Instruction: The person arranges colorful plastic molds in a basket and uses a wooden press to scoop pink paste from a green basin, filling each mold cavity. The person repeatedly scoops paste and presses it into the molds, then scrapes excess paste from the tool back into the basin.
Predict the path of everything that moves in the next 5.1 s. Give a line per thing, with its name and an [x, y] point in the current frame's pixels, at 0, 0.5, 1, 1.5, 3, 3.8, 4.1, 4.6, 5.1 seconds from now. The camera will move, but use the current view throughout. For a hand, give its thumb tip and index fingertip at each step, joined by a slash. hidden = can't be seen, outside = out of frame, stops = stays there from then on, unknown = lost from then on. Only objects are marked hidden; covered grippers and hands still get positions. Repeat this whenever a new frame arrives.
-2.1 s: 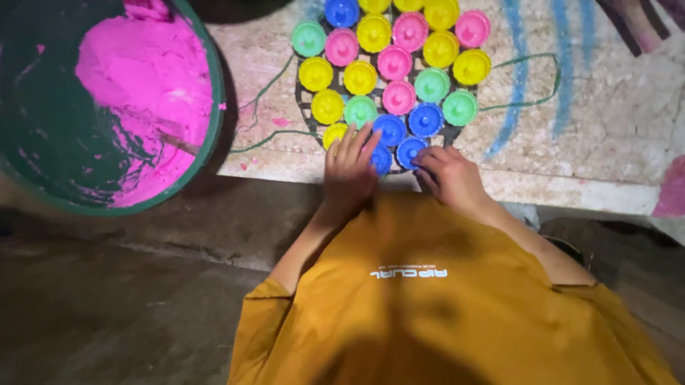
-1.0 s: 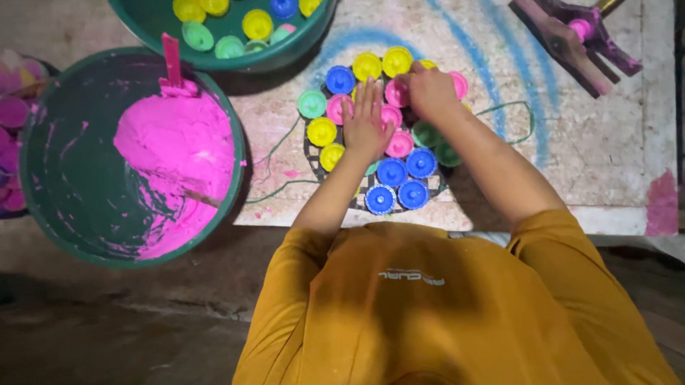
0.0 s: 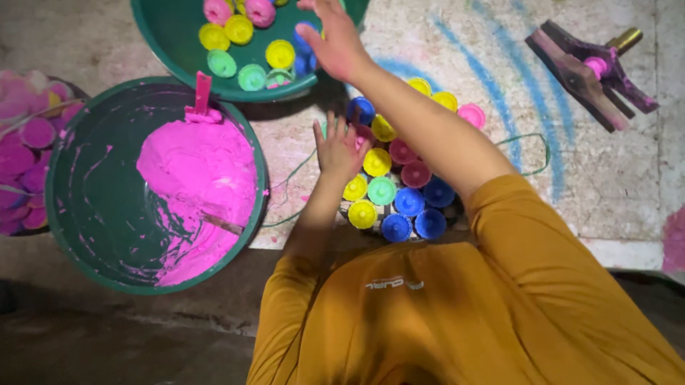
wooden press half with brass barrel: [608, 60] [630, 83] [639, 79] [673, 108] [455, 159] [485, 149] [478, 145] [449, 159] [357, 213]
wooden press half with plunger: [576, 77] [594, 95] [608, 86] outside [487, 148] [522, 144] [515, 140] [482, 152] [353, 207]
left hand: [370, 144]/[351, 120] [399, 148]/[383, 111] [493, 206]/[505, 168] [533, 160]/[529, 117] [419, 224]/[412, 183] [447, 198]/[423, 157] [437, 165]/[407, 124] [368, 120]/[377, 93] [279, 167]/[293, 162]
right hand: [301, 26]/[303, 1] [567, 143]/[635, 92] [598, 120]/[655, 89] [648, 156]/[651, 142] [524, 163]/[477, 164] [546, 173]/[486, 166] [540, 170]/[486, 164] [511, 166]/[472, 167] [415, 165]/[442, 199]

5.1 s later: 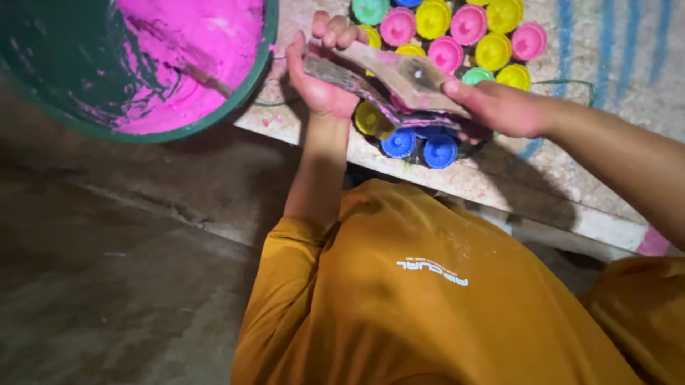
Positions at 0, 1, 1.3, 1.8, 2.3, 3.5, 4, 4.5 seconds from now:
wooden press half with brass barrel: [387, 111] [368, 105] [362, 101] [365, 96] [373, 93] [143, 323] outside outside
wooden press half with plunger: [415, 79] [384, 75] [375, 73] [380, 70] [396, 78] [181, 330] outside outside
wooden-handled spatula: [203, 79] [203, 79] [203, 79] [203, 79] [203, 79] [203, 79] [177, 80] [152, 82]
left hand: [298, 34]/[317, 33] [273, 37]/[296, 43] [260, 26]/[287, 34] [268, 25]/[292, 32] [311, 47]/[359, 74] [166, 306]/[195, 268] outside [14, 102]/outside
right hand: [453, 84]/[462, 134] [414, 87]/[434, 108] [412, 85]/[426, 102] [417, 77]/[431, 93] [433, 87]/[442, 106] [189, 314]/[245, 274] outside [99, 83]/[109, 74]

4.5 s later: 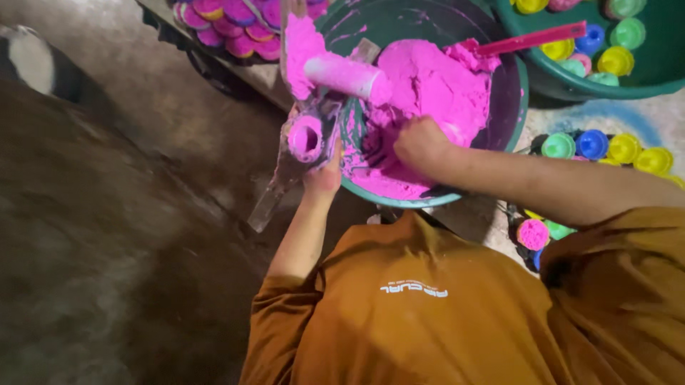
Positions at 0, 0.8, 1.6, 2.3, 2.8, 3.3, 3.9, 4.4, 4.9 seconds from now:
wooden press half with brass barrel: [304, 144] [313, 140] [320, 116] [347, 133] [331, 121] [363, 127] [336, 95] [333, 71] [421, 136]
wooden press half with plunger: [316, 66] [322, 64] [364, 22] [389, 64] [360, 53] [414, 64] outside outside [506, 52]
wooden-handled spatula: [387, 144] [421, 121] [460, 119] [427, 139] [439, 120] [407, 136] [406, 95] [408, 85] hidden
left hand: [336, 141]/[335, 127] [347, 137]/[343, 122] [357, 132]/[352, 114] [386, 126]/[379, 114] [358, 120]/[349, 95] [379, 131]/[370, 97] [372, 79]/[335, 21] [363, 83]/[345, 56] [429, 169]/[443, 168]
right hand: [413, 153]/[417, 147] [443, 154]/[445, 150] [521, 125]/[493, 115] [524, 159]/[485, 120] [532, 147]/[539, 140] [482, 161]/[475, 146] [438, 141]/[429, 127] [440, 137]/[438, 108] [543, 150]/[568, 70]

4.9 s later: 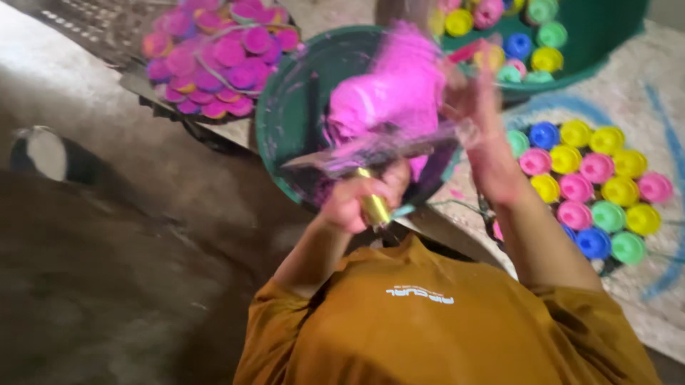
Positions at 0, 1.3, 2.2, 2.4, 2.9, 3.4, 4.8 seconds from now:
wooden press half with brass barrel: [364, 158] [670, 292] [589, 244] [587, 241] [599, 237] [599, 238] [610, 229]
wooden press half with plunger: [405, 75] outside [634, 241] [630, 239] [642, 230] [640, 230] [649, 209]
left hand: [379, 187]/[391, 183] [652, 233]/outside [544, 179]/[561, 179] [545, 169]/[563, 173] [555, 162]/[577, 167] [555, 157]/[579, 164] [552, 141]/[586, 148]
right hand: [460, 153]/[465, 78] outside/[677, 308] [668, 264]/[644, 284] [664, 262]/[634, 267] [672, 256]/[649, 274] [677, 257]/[649, 280] [671, 225]/[650, 263]

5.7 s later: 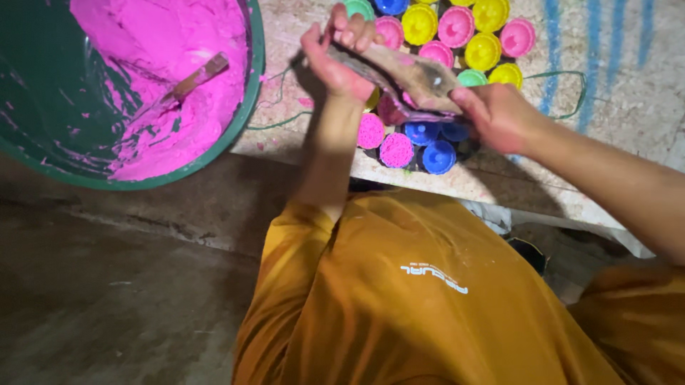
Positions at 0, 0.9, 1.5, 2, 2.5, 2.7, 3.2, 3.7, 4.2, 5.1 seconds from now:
wooden press half with brass barrel: [405, 105] [408, 90] [429, 77] [449, 79] [398, 335] [296, 364] outside outside outside outside
wooden press half with plunger: [426, 79] [430, 67] [455, 63] [501, 64] [468, 362] [384, 348] outside outside outside outside
wooden-handled spatula: [193, 82] [193, 82] [193, 82] [193, 82] [193, 82] [193, 82] [59, 76] outside [9, 8] [34, 45]
left hand: [315, 21]/[339, 31] [322, 7]/[342, 19] [372, 65]/[381, 58] [419, 122]/[439, 80] [425, 331]/[445, 306] [324, 353]/[351, 310] outside [34, 120]/[16, 104] [39, 119]/[17, 104] [3, 100]/outside
right hand: [456, 91]/[469, 121] [459, 80]/[470, 99] [490, 85]/[486, 109] [526, 117]/[509, 112] [546, 348]/[515, 288] [441, 332]/[442, 308] outside [48, 77]/[31, 60] [43, 16]/outside [36, 16]/[70, 15]

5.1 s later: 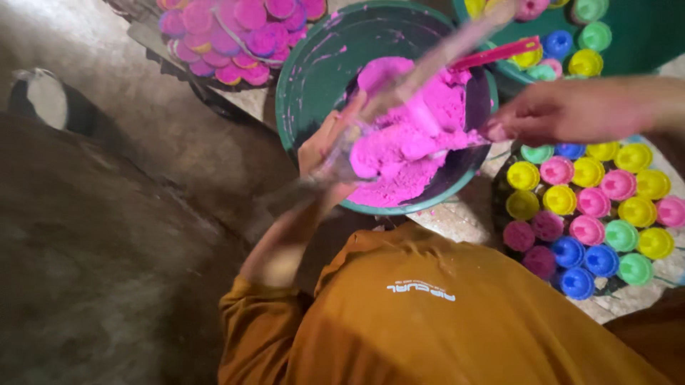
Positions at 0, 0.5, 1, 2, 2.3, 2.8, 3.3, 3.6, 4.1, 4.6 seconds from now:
wooden press half with brass barrel: [348, 160] [338, 150] [325, 151] [328, 144] [323, 147] [305, 120] [309, 113] [315, 102] [249, 65] [505, 222]
wooden press half with plunger: [412, 86] [377, 89] [358, 84] [360, 76] [363, 66] [323, 51] [336, 19] [341, 17] [258, 2] outside
wooden-handled spatula: [455, 140] [414, 153] [411, 153] [387, 148] [385, 128] [417, 97] [392, 106] [377, 116] [413, 139] hidden
left hand: [373, 150]/[355, 106] [361, 147]/[360, 128] [340, 152]/[343, 116] [327, 122]/[321, 84] [335, 116]/[321, 71] [294, 100]/[299, 68] [344, 91]/[308, 55] [344, 81]/[324, 48] [296, 80]/[289, 62] [530, 254]/[530, 234]
right hand: [505, 138]/[488, 132] [471, 184]/[465, 147] [485, 174]/[471, 154] [450, 167]/[436, 145] [458, 143]/[437, 119] [473, 129]/[467, 112] [427, 144]/[417, 127] [415, 135]/[406, 110] [437, 158]/[424, 138] outside

